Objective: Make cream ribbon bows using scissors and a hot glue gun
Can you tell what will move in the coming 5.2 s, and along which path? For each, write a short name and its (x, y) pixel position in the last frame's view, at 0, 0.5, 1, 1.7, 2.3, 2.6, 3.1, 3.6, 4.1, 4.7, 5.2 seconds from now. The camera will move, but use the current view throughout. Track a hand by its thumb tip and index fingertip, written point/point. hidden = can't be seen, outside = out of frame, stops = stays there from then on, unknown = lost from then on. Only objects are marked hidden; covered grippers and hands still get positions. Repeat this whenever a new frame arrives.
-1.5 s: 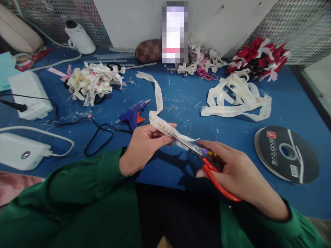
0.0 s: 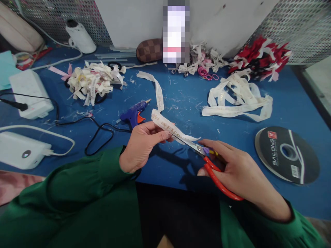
left hand: (174, 131)/(174, 127) (174, 133)/(174, 126) (177, 135)/(177, 128) (167, 122)/(173, 123) (173, 130)/(173, 128) (173, 131)/(173, 129) (173, 131)/(173, 126) (175, 133)/(175, 128) (167, 123)/(171, 127) (174, 132)/(173, 127) (173, 132)/(173, 126)

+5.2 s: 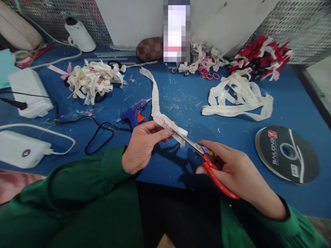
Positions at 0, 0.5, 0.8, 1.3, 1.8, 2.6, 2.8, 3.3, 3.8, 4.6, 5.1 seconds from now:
red-handled scissors: (202, 153) (201, 153) (206, 153) (207, 153) (207, 152) (205, 153) (204, 153) (202, 154) (206, 151) (205, 131) (203, 136)
printed cream ribbon strip: (157, 116) (158, 116) (158, 116) (158, 116) (157, 115) (159, 117) (159, 117) (160, 118) (162, 114) (158, 93) (165, 100)
left hand: (174, 131)/(173, 125) (176, 133)/(176, 127) (175, 129)/(177, 124) (173, 127)/(173, 126) (174, 128)/(172, 128) (176, 132)/(173, 130) (176, 131)/(172, 128) (177, 135)/(173, 127) (174, 127)/(177, 121) (176, 104)/(172, 105) (181, 112)/(180, 106)
right hand: (196, 167)/(197, 145) (194, 167)/(195, 144) (199, 167)/(199, 143) (201, 167)/(202, 142) (201, 167)/(203, 142) (198, 169)/(199, 144) (198, 168)/(199, 144) (196, 168)/(197, 144) (198, 165)/(200, 141) (196, 143)/(200, 123) (195, 148)/(198, 127)

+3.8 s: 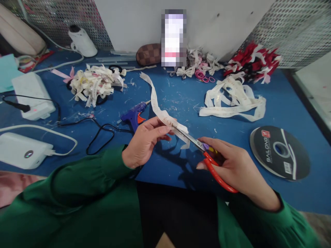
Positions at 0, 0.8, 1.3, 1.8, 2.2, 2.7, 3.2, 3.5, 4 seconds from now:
red-handled scissors: (203, 149) (202, 131) (200, 135) (201, 137) (202, 138) (200, 139) stops
printed cream ribbon strip: (162, 115) (158, 95) (165, 102) (165, 102) (165, 102) (167, 106) (168, 104) (167, 102) (169, 104)
left hand: (173, 127)/(176, 121) (174, 106)/(170, 107) (179, 113)/(178, 107) (178, 113)/(178, 108) (179, 113)/(178, 108) (181, 117)/(180, 110) (178, 112)/(180, 107) (174, 108)/(174, 104) (177, 112)/(175, 109)
right hand: (196, 163)/(198, 140) (194, 143)/(197, 123) (193, 147)/(196, 127) (193, 149)/(195, 128) (194, 149)/(196, 130) (192, 149)/(194, 130) stops

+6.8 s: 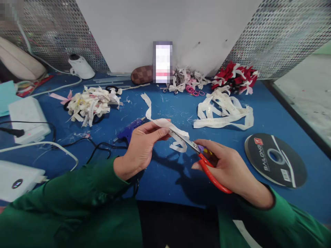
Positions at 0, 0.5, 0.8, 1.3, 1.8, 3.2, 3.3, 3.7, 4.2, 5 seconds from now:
left hand: (172, 128)/(170, 122) (173, 131)/(171, 122) (175, 132)/(173, 123) (177, 135)/(174, 123) (176, 135)/(174, 122) (166, 122)/(172, 123) (167, 123)/(172, 123) (173, 131)/(173, 127) (174, 132)/(173, 123) (177, 135)/(175, 123)

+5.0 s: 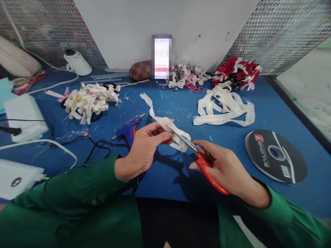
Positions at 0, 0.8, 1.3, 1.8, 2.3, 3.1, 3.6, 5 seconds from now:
left hand: (175, 132)/(174, 120) (178, 136)/(176, 124) (165, 120)/(172, 121) (172, 127)/(172, 120) (174, 131)/(172, 120) (176, 134)/(174, 121) (179, 137)/(177, 125) (174, 131)/(173, 121)

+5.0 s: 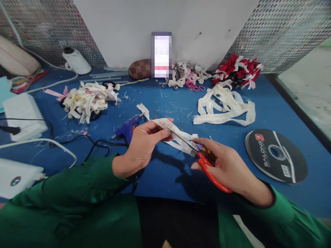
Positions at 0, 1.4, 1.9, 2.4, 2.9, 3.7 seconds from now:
left hand: (174, 130)/(173, 120) (178, 137)/(177, 123) (177, 137)/(176, 122) (168, 123)/(171, 118) (174, 130)/(172, 122) (176, 133)/(174, 121)

